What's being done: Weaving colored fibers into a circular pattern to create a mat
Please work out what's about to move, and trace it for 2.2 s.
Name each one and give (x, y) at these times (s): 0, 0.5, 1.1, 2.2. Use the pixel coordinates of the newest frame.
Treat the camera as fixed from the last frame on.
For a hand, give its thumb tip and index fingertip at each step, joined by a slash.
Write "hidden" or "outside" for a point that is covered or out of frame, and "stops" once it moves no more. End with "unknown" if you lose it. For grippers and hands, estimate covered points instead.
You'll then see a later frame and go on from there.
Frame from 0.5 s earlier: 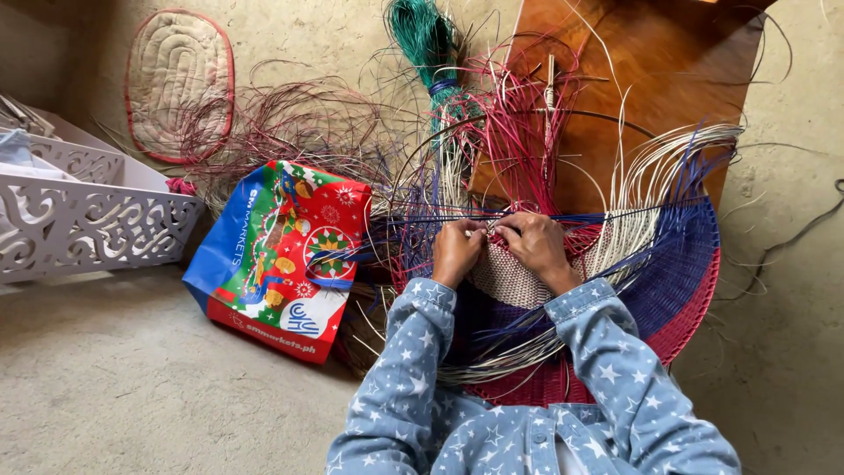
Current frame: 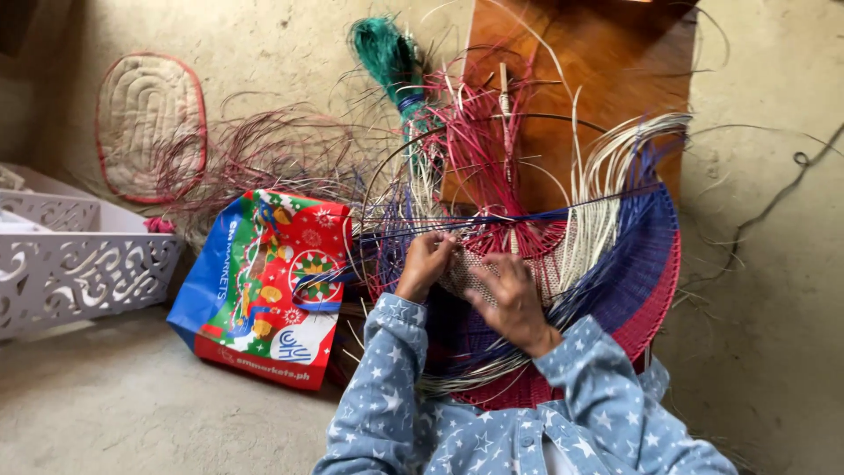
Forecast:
left hand: (453, 241)/(456, 243) (463, 246)/(463, 251) (465, 250)/(462, 248) (374, 246)/(383, 248)
right hand: (467, 290)/(470, 270) (479, 369)/(480, 342) (476, 248)/(471, 242) (472, 228)/(470, 228)

